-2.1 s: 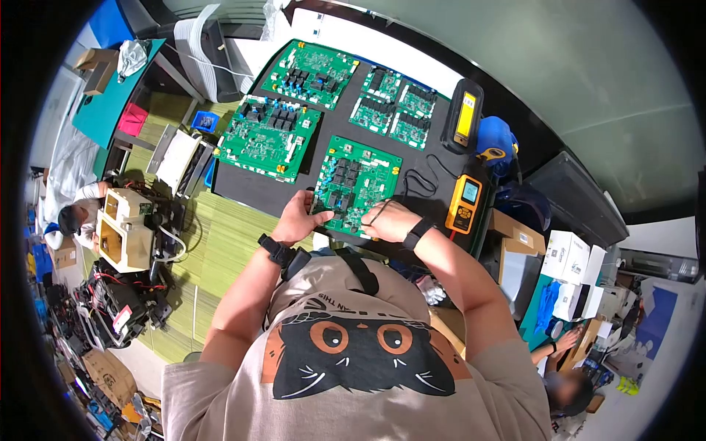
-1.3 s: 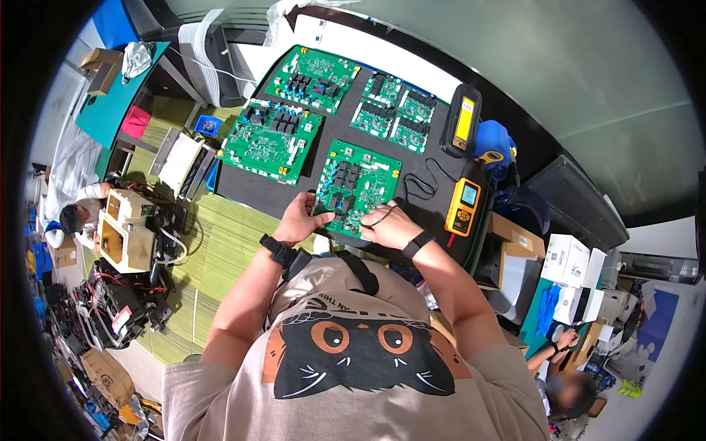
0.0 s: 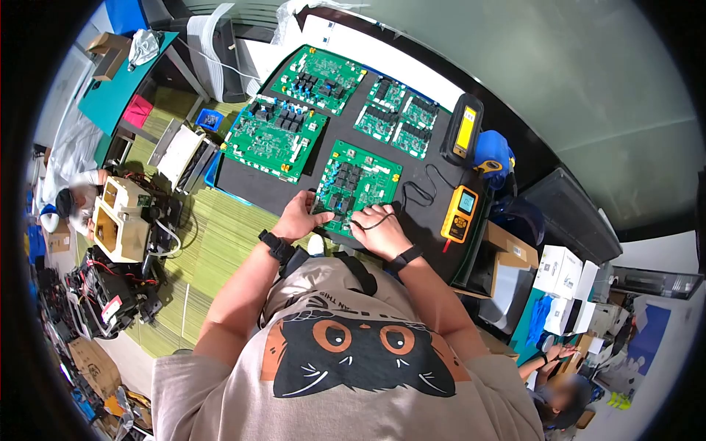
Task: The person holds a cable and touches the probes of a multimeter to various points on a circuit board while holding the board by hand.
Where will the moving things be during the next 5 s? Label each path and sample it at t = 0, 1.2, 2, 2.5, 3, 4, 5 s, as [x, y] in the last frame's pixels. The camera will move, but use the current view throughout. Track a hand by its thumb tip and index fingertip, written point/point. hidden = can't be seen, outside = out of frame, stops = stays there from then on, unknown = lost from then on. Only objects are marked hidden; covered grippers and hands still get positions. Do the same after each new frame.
thin probe with black cable: [365, 228] [376, 219] [371, 222] stops

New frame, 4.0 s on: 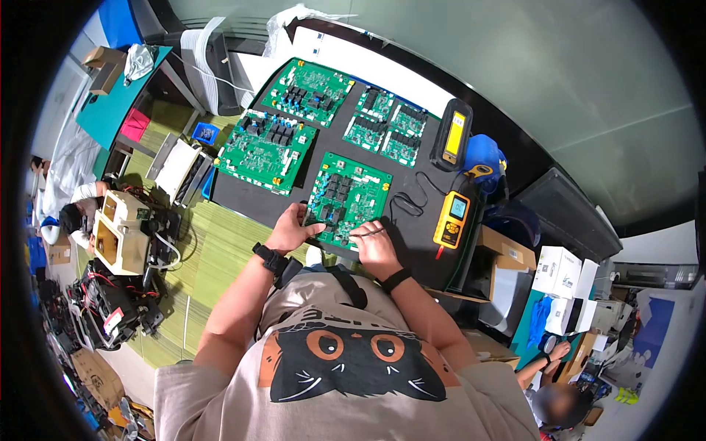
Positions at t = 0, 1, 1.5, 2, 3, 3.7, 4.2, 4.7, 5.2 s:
thin probe with black cable: [363, 235] [361, 236] [361, 236] [361, 235] [362, 235] [363, 232] [362, 232] [381, 220] [376, 210]
right hand: [354, 240]/[353, 240] [354, 240]/[351, 239] [353, 240]/[350, 240] [353, 239]/[351, 239] [354, 240]/[350, 239] [356, 236]/[353, 234] [356, 237]/[352, 235] [372, 222]/[371, 219] [368, 213]/[368, 211]

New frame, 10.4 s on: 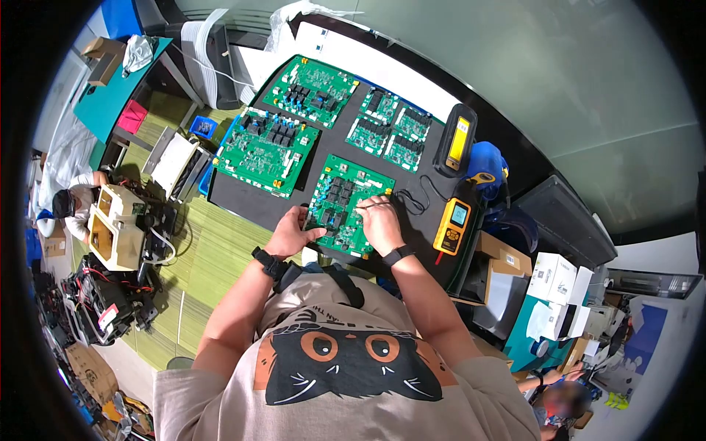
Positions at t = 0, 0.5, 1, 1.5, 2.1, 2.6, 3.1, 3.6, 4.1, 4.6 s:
thin probe with black cable: [368, 206] [368, 202] [368, 199] [368, 198] [368, 198] [368, 199] [367, 197] [369, 198] [385, 214] [382, 219]
right hand: [361, 211]/[360, 212] [359, 215]/[356, 214] [357, 212]/[356, 211] [358, 212]/[358, 212] [360, 212]/[358, 213] [360, 212]/[359, 212] [359, 210]/[358, 211] [361, 212]/[359, 211] [373, 217]/[373, 214] [371, 221]/[370, 218]

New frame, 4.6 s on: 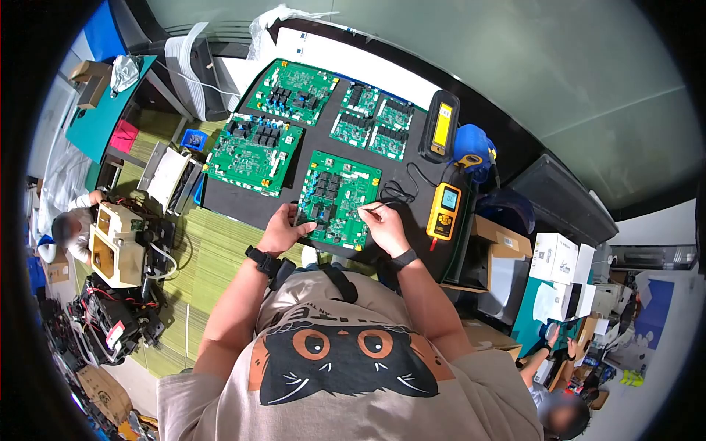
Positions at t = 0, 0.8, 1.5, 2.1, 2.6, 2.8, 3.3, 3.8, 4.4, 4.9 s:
large green circuit board: [339, 200] [338, 199] [337, 211] [335, 207] [333, 219] stops
thin probe with black cable: [372, 209] [370, 215] [390, 216] [390, 215] [387, 213] [384, 217] [357, 226] [348, 224] stops
left hand: [316, 225]/[300, 208] [311, 221]/[304, 205] [297, 207]/[304, 199] [285, 203]/[293, 199] [281, 200]/[288, 199] [285, 196]/[291, 197] stops
right hand: [360, 212]/[360, 210] [358, 218]/[357, 215] [379, 216]/[378, 215] [380, 216]/[380, 214] [376, 215]/[375, 213] [374, 218]/[373, 216] [352, 230]/[349, 230] [344, 230]/[339, 228] stops

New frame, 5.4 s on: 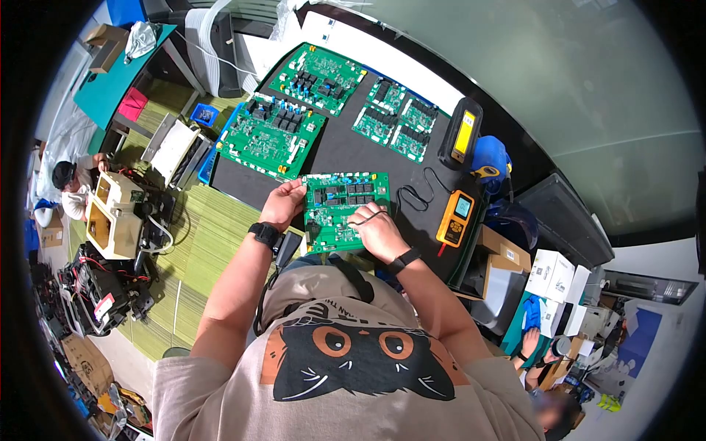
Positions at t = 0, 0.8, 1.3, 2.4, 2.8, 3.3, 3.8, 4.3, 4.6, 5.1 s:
right hand: [359, 229]/[352, 223] [357, 229]/[352, 226] [354, 228]/[350, 224] [353, 227]/[349, 226] [353, 227]/[349, 226] [354, 228]/[349, 226] [352, 222]/[347, 220] [348, 220]/[346, 219] stops

